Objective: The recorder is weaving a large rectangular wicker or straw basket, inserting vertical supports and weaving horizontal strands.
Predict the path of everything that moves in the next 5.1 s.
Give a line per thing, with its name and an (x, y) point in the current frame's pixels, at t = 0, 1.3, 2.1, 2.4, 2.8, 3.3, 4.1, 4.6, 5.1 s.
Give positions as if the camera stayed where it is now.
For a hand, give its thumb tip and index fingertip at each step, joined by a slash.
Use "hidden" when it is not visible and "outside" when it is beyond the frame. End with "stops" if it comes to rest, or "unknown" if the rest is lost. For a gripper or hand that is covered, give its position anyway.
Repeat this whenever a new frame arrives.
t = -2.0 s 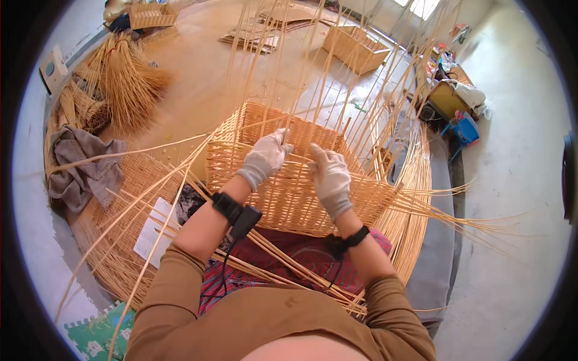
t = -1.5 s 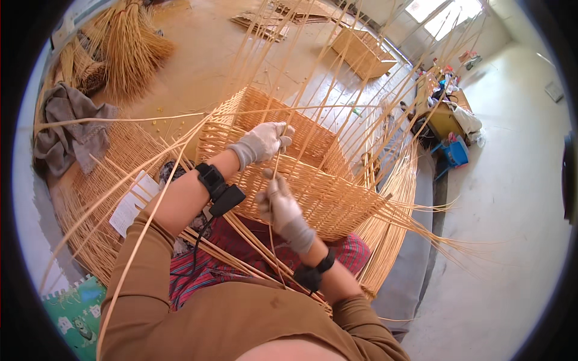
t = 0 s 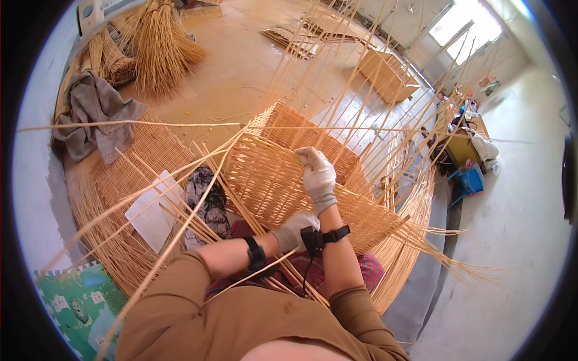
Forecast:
large rectangular wicker basket: (305, 179) (319, 183) (324, 188) (322, 190) (315, 188) (315, 188) (317, 184) (317, 185) (313, 186)
thin wicker weaving strand: (131, 123) (131, 123) (131, 123) (131, 123) (131, 123) (131, 123) (137, 88) (147, 151) (146, 119)
left hand: (318, 238)/(315, 232) (276, 150)/(286, 121) (263, 139)/(268, 118) (269, 133)/(272, 126) (256, 185)/(259, 174) (129, 240)/(120, 244) (246, 137)/(247, 125) (233, 145)/(237, 133) (236, 136)/(244, 122)
right hand: (305, 158)/(300, 154) (297, 157)/(303, 158) (271, 107)/(264, 98) (330, 151)/(311, 143) (217, 212)/(213, 209) (238, 192)/(239, 187) (240, 189)/(238, 173) (202, 136)/(206, 122) (202, 143)/(206, 136)

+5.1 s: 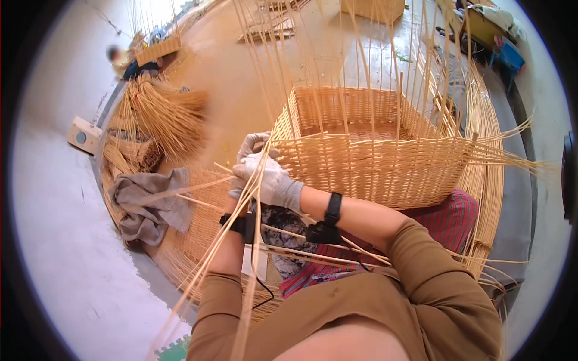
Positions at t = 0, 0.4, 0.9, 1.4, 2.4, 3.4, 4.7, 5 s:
thin wicker weaving strand: (185, 190) (265, 179) (342, 134) (350, 141) (373, 129) (309, 209) hidden hidden
thin wicker weaving strand: (212, 248) (212, 248) (212, 248) (212, 248) (212, 248) (212, 248) (312, 262) (232, 251)
thin wicker weaving strand: (256, 253) (256, 253) (256, 253) (256, 253) (256, 253) (256, 253) (327, 253) (264, 246)
left hand: (268, 154)/(267, 137) (272, 151)/(281, 132) (271, 132)/(272, 126) (280, 132)/(260, 127) (355, 142)/(341, 107) (320, 153)/(313, 146) (276, 151)/(266, 139) (271, 157)/(269, 145)
right hand: (240, 181)/(240, 173) (251, 209)/(250, 205) (337, 137)/(329, 139) (353, 120)/(349, 111) (391, 112)/(385, 113) (329, 132)/(337, 128) (286, 196)/(280, 182) (259, 204)/(248, 188)

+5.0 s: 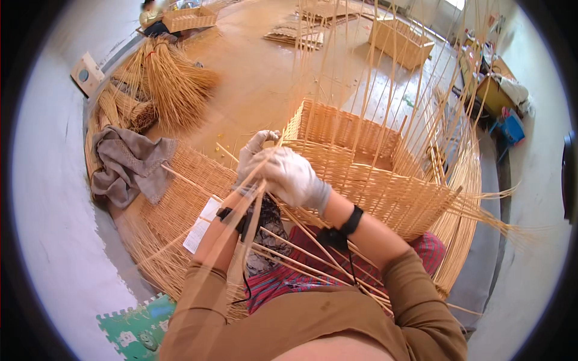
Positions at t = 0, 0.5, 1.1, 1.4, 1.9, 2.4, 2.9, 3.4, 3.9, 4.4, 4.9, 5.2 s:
large rectangular wicker basket: (361, 177) (360, 177) (365, 174) (362, 172) (364, 176) (360, 178) (349, 183) (358, 183) (351, 179) (355, 179) (361, 181) (355, 175)
thin wicker weaving strand: (221, 230) (165, 197) (219, 248) (222, 177) (262, 54) (306, 119) (345, 163) (352, 147) (328, 132) (328, 141) (352, 155) (366, 164)
thin wicker weaving strand: (248, 235) (256, 253) (249, 248) (256, 240) (260, 123) hidden hidden hidden hidden hidden hidden hidden
left hand: (277, 153)/(279, 142) (271, 145)/(270, 133) (296, 148)/(287, 128) (278, 149)/(272, 144) (274, 123)/(273, 126) (288, 149)/(285, 133) (294, 144)/(299, 135) (313, 139)/(322, 119) (314, 140)/(320, 135) (308, 142)/(314, 136) stops
right hand: (258, 192)/(252, 174) (238, 178)/(245, 170) (260, 197)/(250, 189) (236, 195)/(228, 188) (268, 86)/(261, 78) (298, 107)/(290, 105) (358, 145)/(356, 143) (346, 137)/(358, 134) (342, 107)/(334, 105) (326, 102)/(317, 114) (330, 92)/(318, 105) (391, 133)/(376, 137)

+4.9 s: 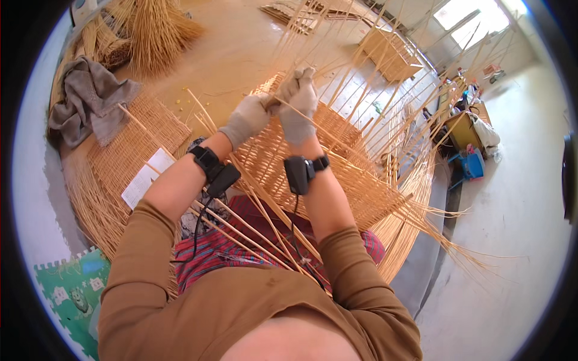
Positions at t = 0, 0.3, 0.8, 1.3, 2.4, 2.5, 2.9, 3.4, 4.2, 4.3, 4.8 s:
thin wicker weaving strand: (321, 126) (337, 137) (272, 147) (265, 149) hidden hidden hidden hidden hidden hidden hidden
thin wicker weaving strand: hidden hidden hidden hidden (221, 199) (214, 180) (194, 118) (295, 114) (324, 124) (323, 125) (311, 123)
left hand: (272, 110)/(279, 106) (275, 111)/(282, 107) (281, 110)/(280, 109) (271, 109)/(273, 100) (73, 221)/(78, 213) (100, 240)/(96, 239) (141, 127)/(138, 113) (250, 93)/(255, 98) (287, 136)/(307, 112) (288, 139)/(308, 114) (298, 126)/(299, 119)
right hand: (313, 67)/(296, 75) (361, 122)/(344, 122) (265, 147)/(265, 140) (276, 151)/(269, 141) (250, 139)/(266, 116) (245, 128)/(258, 104) (207, 119)/(208, 113) (292, 116)/(288, 111) (339, 95)/(337, 70) (343, 92)/(343, 67) (319, 106)/(315, 122)

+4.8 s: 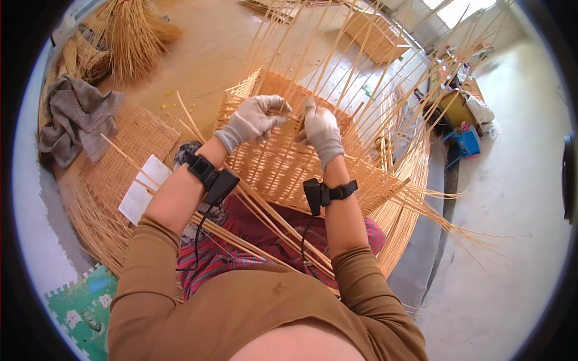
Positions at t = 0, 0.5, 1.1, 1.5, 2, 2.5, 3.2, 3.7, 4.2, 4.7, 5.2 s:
large rectangular wicker basket: (303, 152) (313, 159) (294, 155) (307, 162) (292, 146) (308, 123) (315, 129) (319, 131) (314, 127) (314, 127) (314, 122)
blue tape measure: hidden hidden hidden hidden (319, 316) hidden hidden hidden (296, 183) (283, 202) (250, 190)
loose bunch of thick wicker rods: (266, 239) (268, 243) (335, 284) (288, 274) (249, 243) stops
left hand: (285, 120)/(286, 112) (284, 174)/(299, 160) (254, 193)/(246, 187) (243, 228)/(239, 221) (255, 167)/(256, 173) (262, 176)/(267, 166) (270, 162)/(276, 156) (276, 69)/(276, 48) (285, 162)/(284, 153) (210, 144)/(208, 122) (218, 159)/(224, 120)
right hand: (305, 97)/(303, 114) (271, 228)/(262, 237) (350, 239)/(345, 229) (317, 288)/(316, 279) (361, 322)/(364, 323) (296, 306)/(301, 305) (332, 285)/(339, 287) (403, 318)/(408, 323) (302, 176)/(308, 166) (275, 178)/(274, 191) (254, 162)/(249, 173)

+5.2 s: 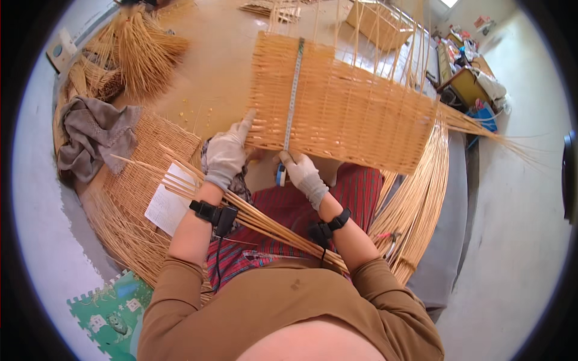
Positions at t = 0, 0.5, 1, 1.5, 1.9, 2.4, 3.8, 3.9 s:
large rectangular wicker basket: (339, 106) (338, 108) (341, 110) (343, 119) (333, 130) (331, 134) (350, 141) (351, 141)
blue tape measure: (282, 175) (285, 180) (301, 175) (338, 181) (322, 190) (330, 203) (401, 215) (401, 216)
left hand: (248, 150)/(251, 111) (250, 149)/(243, 112) (248, 151)/(242, 113) (246, 159)/(242, 117) (238, 161)/(232, 128) (237, 144)/(232, 140) (281, 139)/(277, 121) (290, 143)/(289, 125)
right hand: (283, 151)/(278, 163) (284, 162)/(283, 169) (299, 157)/(291, 164) (337, 159)/(325, 173) (316, 174)/(306, 182) (324, 190)/(315, 197) (424, 211)/(413, 207) (424, 211)/(413, 207)

